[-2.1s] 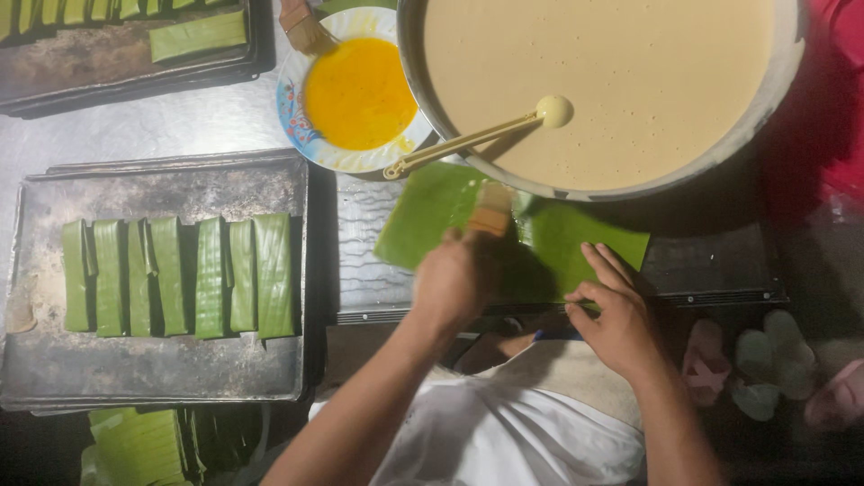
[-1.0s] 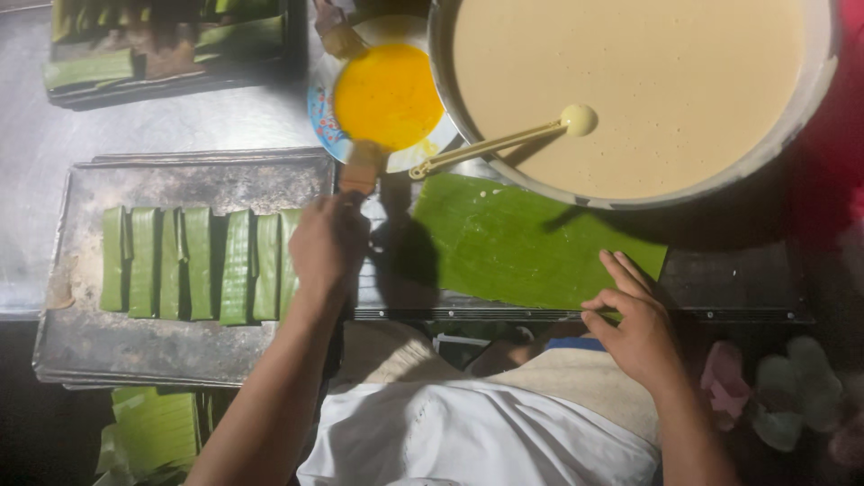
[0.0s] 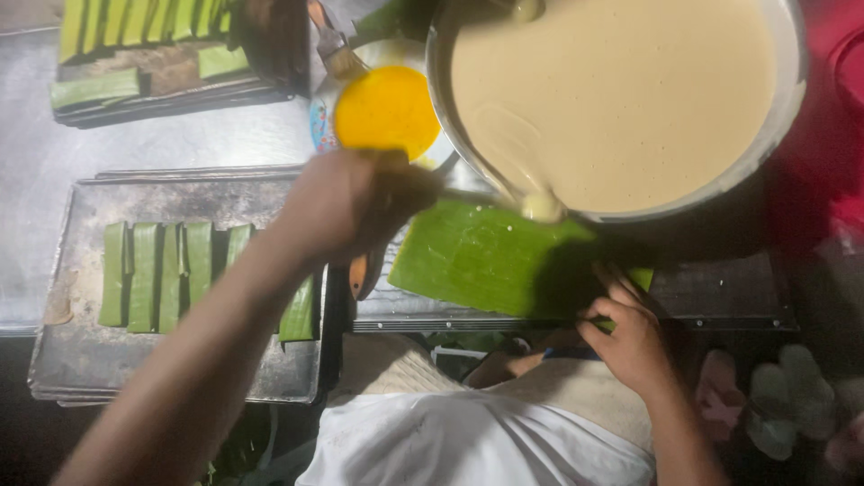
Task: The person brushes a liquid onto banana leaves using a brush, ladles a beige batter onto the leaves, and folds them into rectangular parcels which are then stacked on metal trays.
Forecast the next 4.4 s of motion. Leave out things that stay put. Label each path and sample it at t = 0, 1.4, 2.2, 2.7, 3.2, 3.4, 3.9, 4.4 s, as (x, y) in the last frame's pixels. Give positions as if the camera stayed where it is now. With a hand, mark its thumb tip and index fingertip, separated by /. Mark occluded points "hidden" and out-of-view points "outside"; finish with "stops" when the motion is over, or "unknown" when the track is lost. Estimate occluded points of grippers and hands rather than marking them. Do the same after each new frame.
yellow plastic ladle: (473, 197) (486, 161) stops
banana leaf wrapper: (513, 266) (503, 259) (515, 284) (483, 259) (490, 273) (502, 271) (522, 268) (540, 275)
left hand: (422, 201)/(417, 205) (443, 250)/(449, 204) (442, 299)/(443, 286) (576, 354)/(562, 271) (469, 256)/(468, 249) (475, 248)/(476, 236) (511, 329)/(516, 271) (532, 293)/(536, 265)
right hand: (580, 324)/(587, 318) (582, 290)/(585, 254) (592, 310)/(585, 290) (568, 308)/(575, 288) (557, 306)/(553, 289) (559, 307)/(555, 292) (557, 306)/(553, 294) (581, 273)/(581, 262)

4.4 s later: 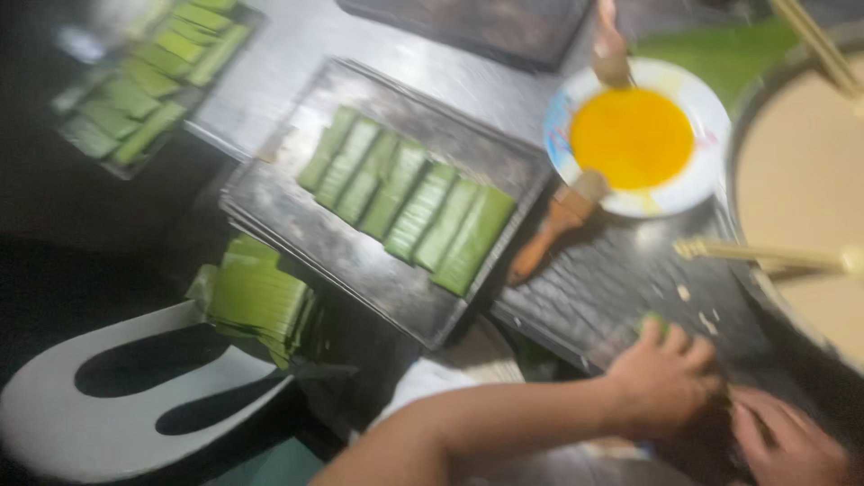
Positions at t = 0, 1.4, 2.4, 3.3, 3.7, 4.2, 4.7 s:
wooden-handled pastry brush: (560, 223) (560, 223) (560, 223) (560, 223) (560, 223) (566, 215) (603, 198)
banana leaf wrapper: (702, 385) (396, 303) stops
stack of banana leaves: (259, 297) (241, 283) (98, 355) (748, 424) (709, 360) (797, 376) (797, 376)
banana leaf wrapper: hidden hidden hidden (765, 446) (723, 380) (740, 372) (740, 372)
left hand: (694, 398)/(710, 374) (327, 310)/(292, 289) (87, 333)/(101, 301) (697, 471)/(723, 396) (624, 409)/(661, 334) (561, 238)/(555, 218) (607, 214)/(593, 200)
right hand: (740, 407)/(744, 396) (511, 308)/(519, 303) (158, 353)/(119, 234) outside (800, 460)/(823, 455) (709, 474)/(741, 436) (715, 465)/(735, 438)

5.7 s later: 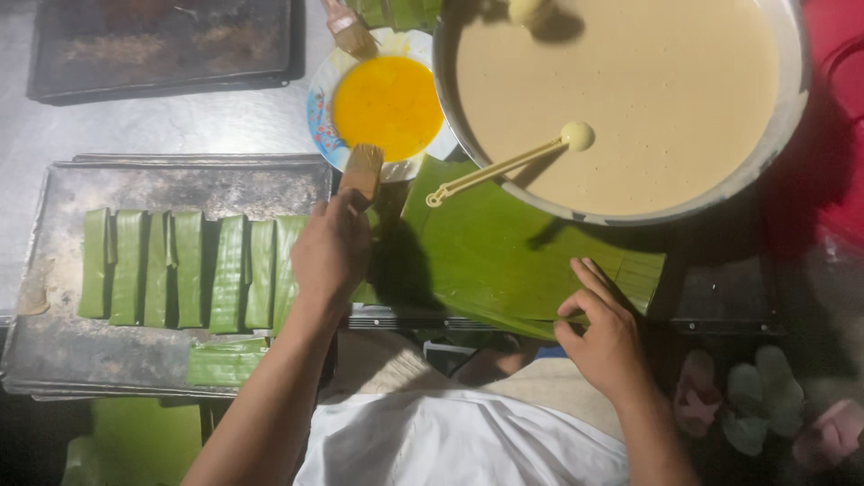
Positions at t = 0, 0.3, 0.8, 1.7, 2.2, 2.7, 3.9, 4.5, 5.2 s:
wooden-handled pastry brush: (355, 189) (360, 195) (367, 205) stops
yellow plastic ladle: (508, 166) (508, 166) (454, 116) (509, 155) (498, 164) stops
banana leaf wrapper: (529, 254) (529, 254) (529, 254) (529, 254) (518, 252) (527, 261) (489, 270) (506, 275) (514, 285)
left hand: (365, 224)/(366, 212) (426, 194)/(419, 170) (419, 107)/(411, 117) (507, 257)/(518, 210) (445, 227)/(455, 202) (456, 266)/(461, 252) (570, 356)/(576, 265) (468, 233)/(468, 229) (462, 278)/(471, 230)
right hand: (562, 320)/(571, 317) (561, 317)/(573, 311) (564, 324)/(573, 316) (571, 332)/(580, 326) (587, 282)/(596, 248) (601, 302)/(597, 277) (580, 300)/(603, 292) (563, 309)/(561, 289) (572, 296)/(570, 277)

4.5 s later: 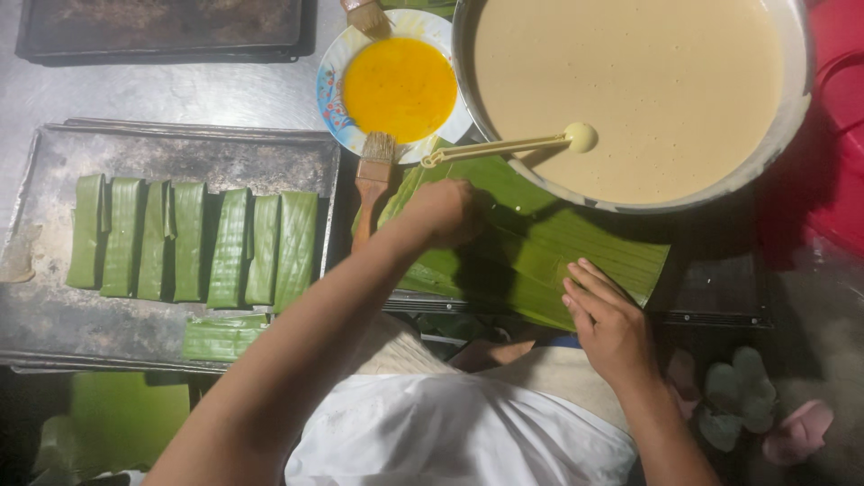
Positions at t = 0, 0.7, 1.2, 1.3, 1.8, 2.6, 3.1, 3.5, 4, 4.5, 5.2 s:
wooden-handled pastry brush: (371, 189) (371, 189) (371, 189) (371, 189) (371, 189) (366, 163) (477, 241) (402, 234) (369, 197) stops
yellow plastic ladle: (508, 147) (508, 147) (508, 147) (508, 147) (508, 147) (508, 147) (508, 147) (508, 147) (508, 147) (487, 171) (537, 140)
banana leaf wrapper: (513, 263) (523, 273) (169, 313) (78, 341) (32, 341) (77, 345) stops
left hand: (475, 223)/(474, 219) (469, 266)/(479, 219) (98, 317)/(76, 294) (15, 341)/outside (4, 331)/outside (371, 181)/(372, 172) (492, 282)/(488, 264) (397, 271)/(407, 247) (480, 172)/(488, 140) (445, 169)/(434, 173) (530, 200)/(541, 160)
right hand: (568, 297)/(566, 278) (577, 285)/(574, 267) (234, 300)/(238, 284) (144, 322)/(145, 307) (123, 347)/(119, 337) (564, 349)/(578, 318) (576, 329)/(582, 324) (578, 328)/(585, 322) (578, 323)/(586, 319) (578, 323)/(586, 318) (581, 335)/(587, 327)

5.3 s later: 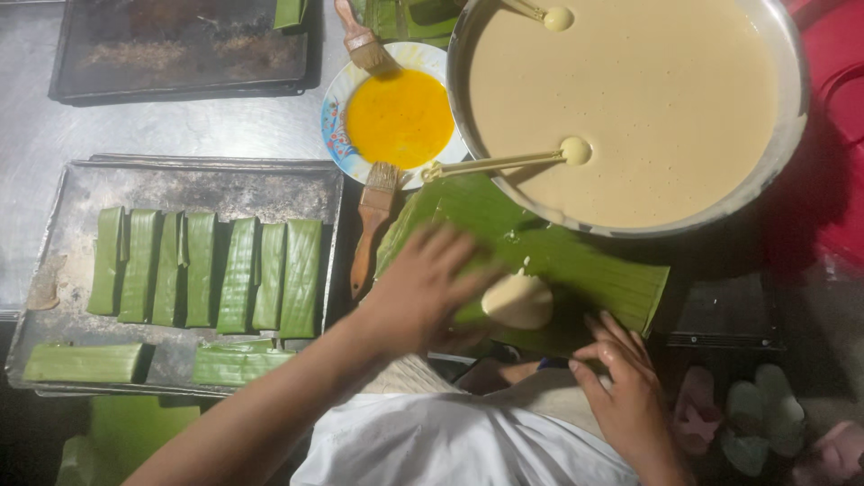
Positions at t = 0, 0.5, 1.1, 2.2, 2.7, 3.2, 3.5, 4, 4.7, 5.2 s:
wooden-handled pastry brush: (374, 219) (374, 219) (374, 219) (374, 219) (374, 219) (374, 219) (374, 219) (374, 219) (335, 196) (480, 308)
banana leaf wrapper: (524, 277) (522, 274) (534, 303) (517, 291) (523, 307) (463, 322) (316, 253) (269, 200) stops
left hand: (478, 314)/(494, 266) (454, 255)/(462, 220) (498, 337)/(504, 282) (482, 257)/(473, 236) (512, 361)/(515, 290) (437, 313)/(451, 297) (296, 252)/(306, 242) (269, 191)/(273, 183) (360, 230)/(356, 215) (466, 363)/(455, 313)
right hand: (576, 363)/(581, 357) (597, 313)/(600, 267) (587, 335)/(592, 305) (562, 331)/(557, 305) (557, 335)/(552, 314) (492, 295)/(490, 276) (481, 258)/(498, 226) (553, 275)/(558, 274) (564, 361)/(578, 316) (569, 344)/(568, 316)

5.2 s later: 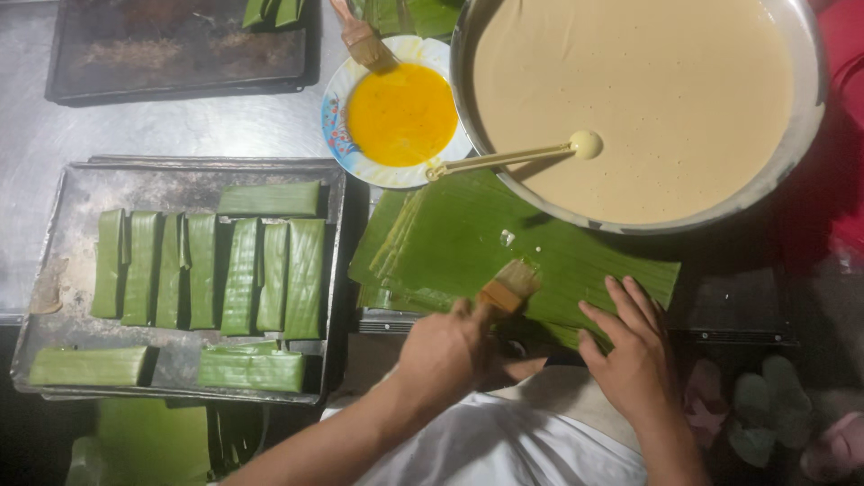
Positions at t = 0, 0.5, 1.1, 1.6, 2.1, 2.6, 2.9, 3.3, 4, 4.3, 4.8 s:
wooden-handled pastry brush: (495, 301) (469, 298) (422, 245) (377, 195) stops
yellow plastic ladle: (513, 157) (513, 157) (513, 157) (472, 143) (479, 247) (508, 147) stops
banana leaf wrapper: (529, 259) (529, 259) (529, 259) (529, 259) (529, 259) (534, 261) (534, 250) (546, 248) (500, 269) (529, 274) (535, 271)
left hand: (479, 355)/(466, 303) (459, 348)/(469, 306) (457, 176)/(460, 142) (437, 122)/(426, 130) (437, 260)/(437, 247) (450, 308)/(459, 273) (444, 229)/(449, 208) (470, 234)/(483, 215) (591, 360)/(589, 267) (506, 283)/(494, 239) (499, 243)/(494, 221)
right hand: (585, 335)/(584, 306) (590, 335)/(584, 311) (589, 326)/(591, 320) (588, 326)/(597, 326) (590, 329)/(597, 328) (605, 339)/(610, 333) (620, 290)/(620, 267) (619, 294)/(620, 280) (600, 311)/(615, 295) (584, 308)/(584, 289) (580, 308)/(578, 292)

